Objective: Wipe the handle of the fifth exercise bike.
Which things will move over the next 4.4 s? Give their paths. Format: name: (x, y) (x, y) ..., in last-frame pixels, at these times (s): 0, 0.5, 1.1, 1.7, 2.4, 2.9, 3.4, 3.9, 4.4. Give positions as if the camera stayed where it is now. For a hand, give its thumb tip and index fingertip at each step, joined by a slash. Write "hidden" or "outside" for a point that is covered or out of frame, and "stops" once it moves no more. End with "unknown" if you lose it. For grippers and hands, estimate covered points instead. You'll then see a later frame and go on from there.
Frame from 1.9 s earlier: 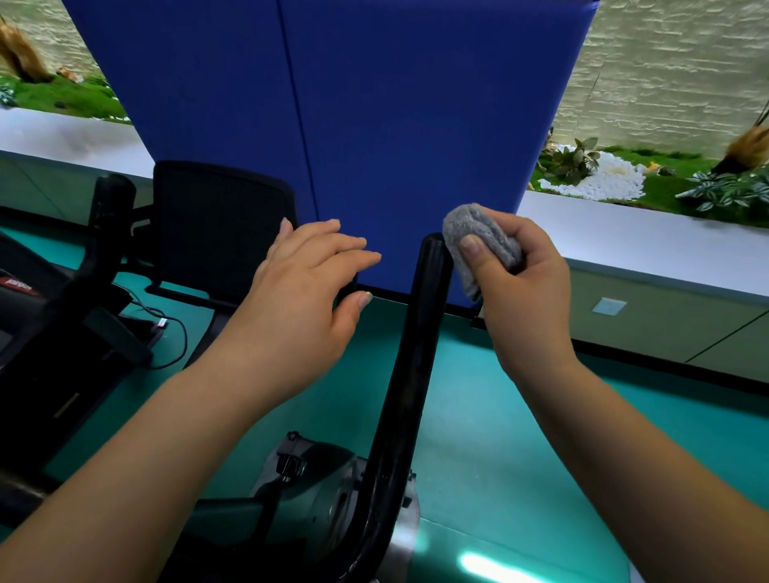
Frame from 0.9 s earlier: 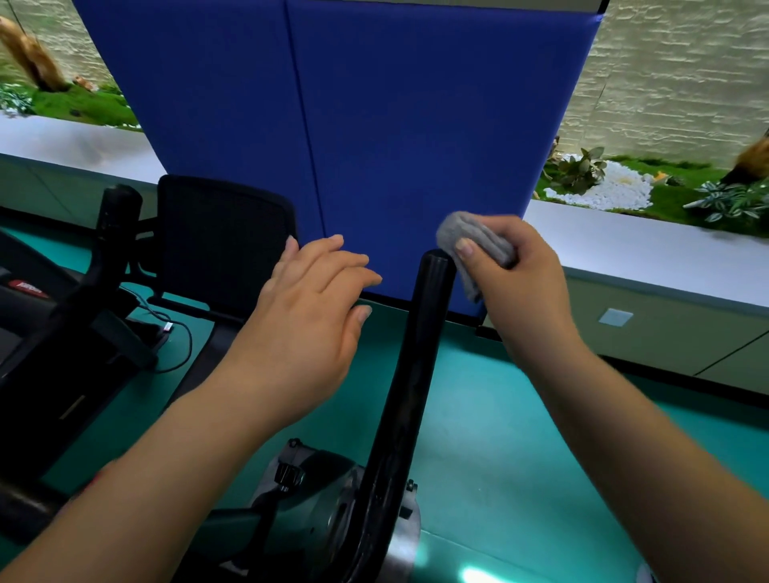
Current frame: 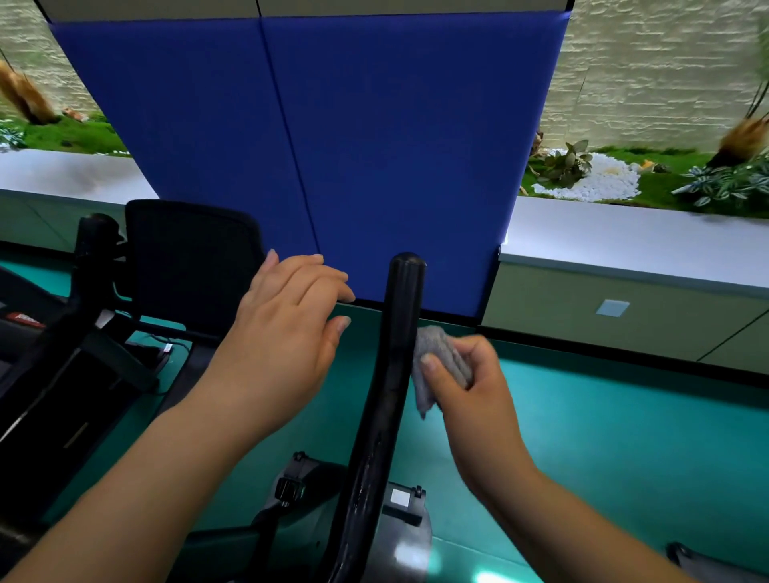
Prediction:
grey cleaning cloth: (437, 362) (435, 383) (442, 364) (439, 373) (429, 410) (419, 425) (395, 400) (384, 396) (374, 416)
left hand: (338, 318)/(346, 304) (340, 325)/(348, 304) (338, 334)/(344, 308) (331, 345)/(351, 333) (330, 346)/(344, 336) (315, 351)/(344, 286) (305, 340)/(342, 288) (312, 351)/(340, 288) (287, 387)/(307, 304)
right hand: (423, 355)/(436, 355) (418, 381)/(432, 376) (419, 363)/(436, 356) (415, 370)/(437, 363) (403, 402)/(422, 391) (395, 419)/(407, 396) (375, 408)/(373, 373) (365, 403)/(361, 369) (357, 423)/(347, 389)

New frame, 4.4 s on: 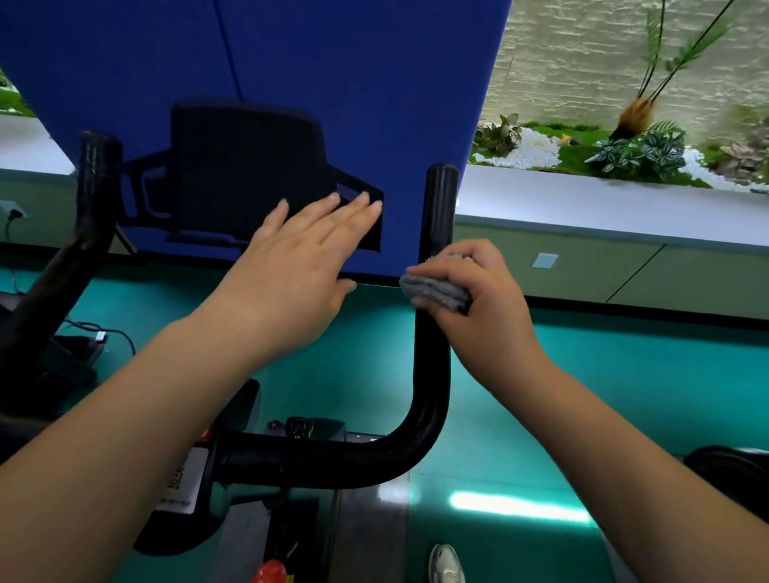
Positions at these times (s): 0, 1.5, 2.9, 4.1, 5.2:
grey cleaning cloth: (435, 291) (446, 390) (405, 439) (272, 469) (310, 430)
left hand: (353, 277)/(378, 193) (246, 385)/(243, 358) (212, 421)/(223, 360) (186, 458)/(198, 380) (181, 472)/(201, 386)
right hand: (418, 301)/(410, 270) (426, 397)/(416, 369) (387, 448)/(375, 417) (259, 484)/(239, 474) (293, 434)/(280, 427)

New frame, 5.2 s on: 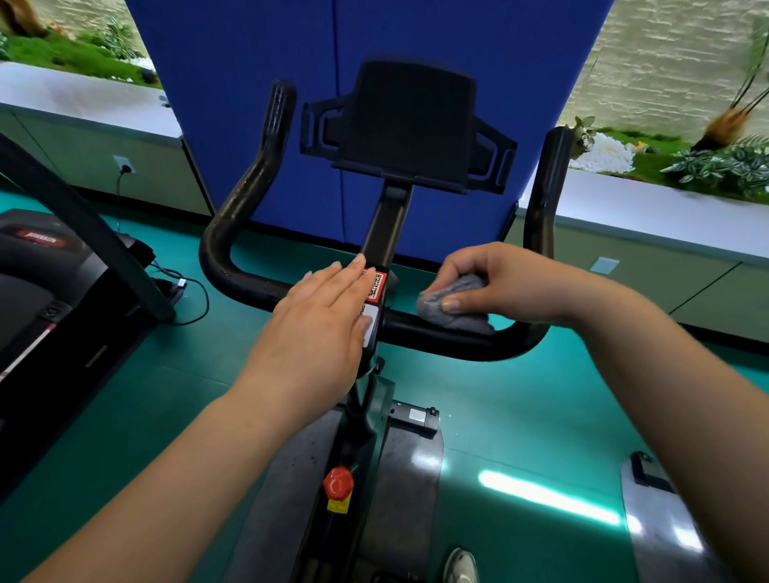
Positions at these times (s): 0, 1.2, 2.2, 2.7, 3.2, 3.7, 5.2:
grey cleaning cloth: (453, 305) (468, 302) (521, 248) (516, 255) (528, 238) (560, 303) (527, 351)
left hand: (365, 314)/(371, 266) (393, 309)/(382, 275) (409, 276)/(399, 272) (411, 268)/(402, 270) (442, 261)/(433, 254) (493, 232)/(507, 172) (395, 302)/(384, 262)
right hand: (438, 308)/(430, 300) (454, 311)/(443, 305) (518, 265)/(507, 268) (514, 266)/(502, 272) (520, 253)/(507, 237) (548, 298)/(558, 269) (522, 339)/(524, 316)

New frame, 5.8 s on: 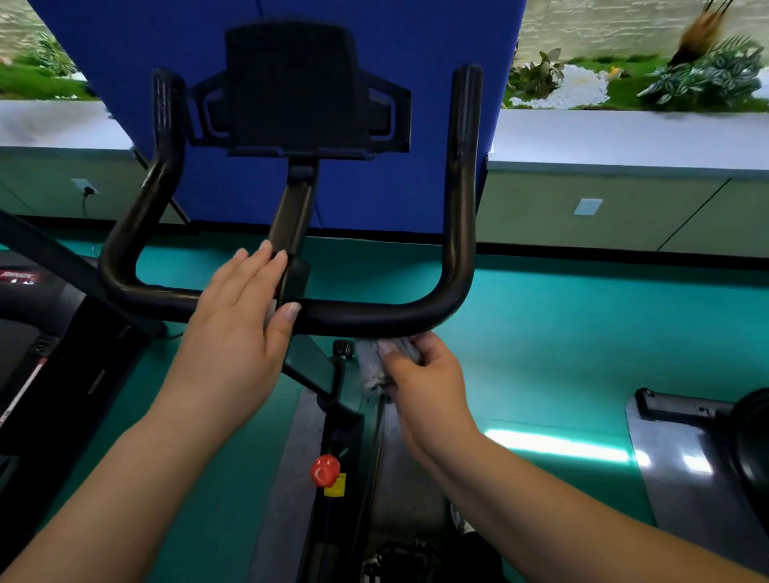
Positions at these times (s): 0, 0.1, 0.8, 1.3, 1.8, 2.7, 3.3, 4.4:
grey cleaning cloth: (382, 361) (384, 360) (336, 355) (420, 350) (449, 316) (452, 246) (455, 188) (505, 86)
left hand: (294, 304)/(281, 249) (293, 304)/(281, 250) (277, 301)/(279, 251) (282, 297)/(281, 252) (297, 278)/(297, 248) (390, 184)/(394, 122) (399, 168)/(405, 82) (394, 162)/(399, 81)
right hand: (379, 347)/(380, 326) (381, 347)/(384, 326) (330, 345)/(335, 327) (417, 337)/(418, 308) (443, 307)/(440, 283) (449, 257)/(444, 221) (454, 202)/(448, 165) (497, 95)/(502, 55)

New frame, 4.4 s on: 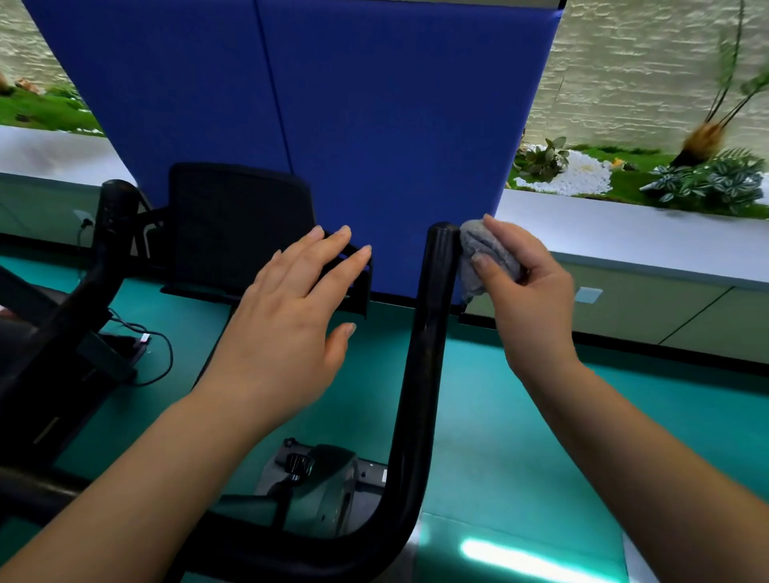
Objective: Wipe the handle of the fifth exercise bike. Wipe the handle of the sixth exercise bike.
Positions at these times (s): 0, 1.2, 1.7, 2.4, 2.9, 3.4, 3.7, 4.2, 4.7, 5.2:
grey cleaning cloth: (484, 252) (396, 385) (355, 512) (570, 519) outside (707, 389) (652, 334) (563, 242) (471, 201) (385, 190)
left hand: (347, 327)/(359, 245) (327, 345)/(330, 259) (306, 369)/(305, 284) (373, 450)/(394, 396) (641, 490)/(639, 424) (594, 428)/(584, 383) (557, 371)/(548, 338) (499, 286)/(487, 267) (438, 254)/(420, 240) (364, 240)/(345, 232)
right hand: (476, 259)/(482, 221) (391, 385)/(370, 372) (343, 496)/(316, 472) (540, 514)/(543, 482) outside (695, 392)/(688, 372) (644, 338)/(639, 323) (562, 245)/(555, 237) (469, 205)/(462, 200) (383, 192)/(376, 189)

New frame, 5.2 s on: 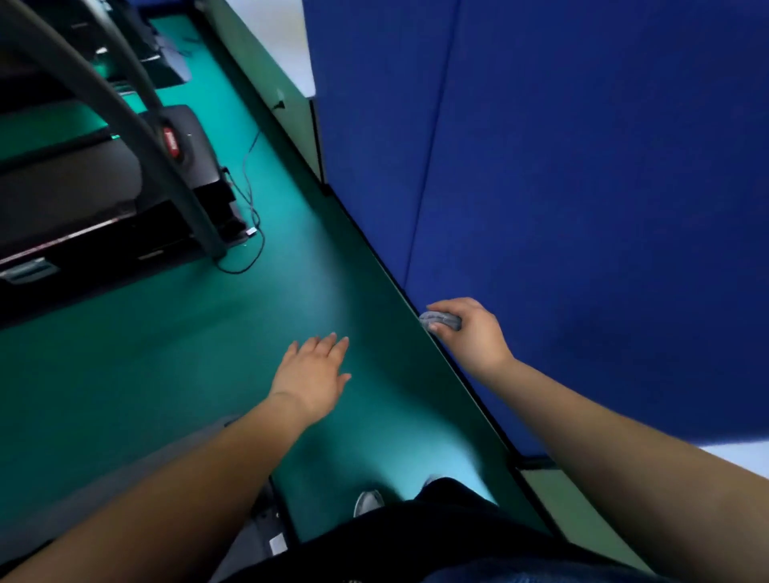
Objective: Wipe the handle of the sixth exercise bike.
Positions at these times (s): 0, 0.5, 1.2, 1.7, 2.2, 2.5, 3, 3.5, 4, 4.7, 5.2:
grey cleaning cloth: (440, 321) (347, 215) (156, 198) (30, 204) outside outside outside outside outside outside outside
left hand: (349, 368)/(345, 331) (291, 290)/(271, 266) (141, 284)/(109, 273) (39, 292)/outside outside outside outside outside outside outside outside
right hand: (432, 324)/(430, 308) (343, 220)/(337, 213) (153, 206)/(142, 201) (28, 212)/(14, 212) outside outside outside outside outside outside outside

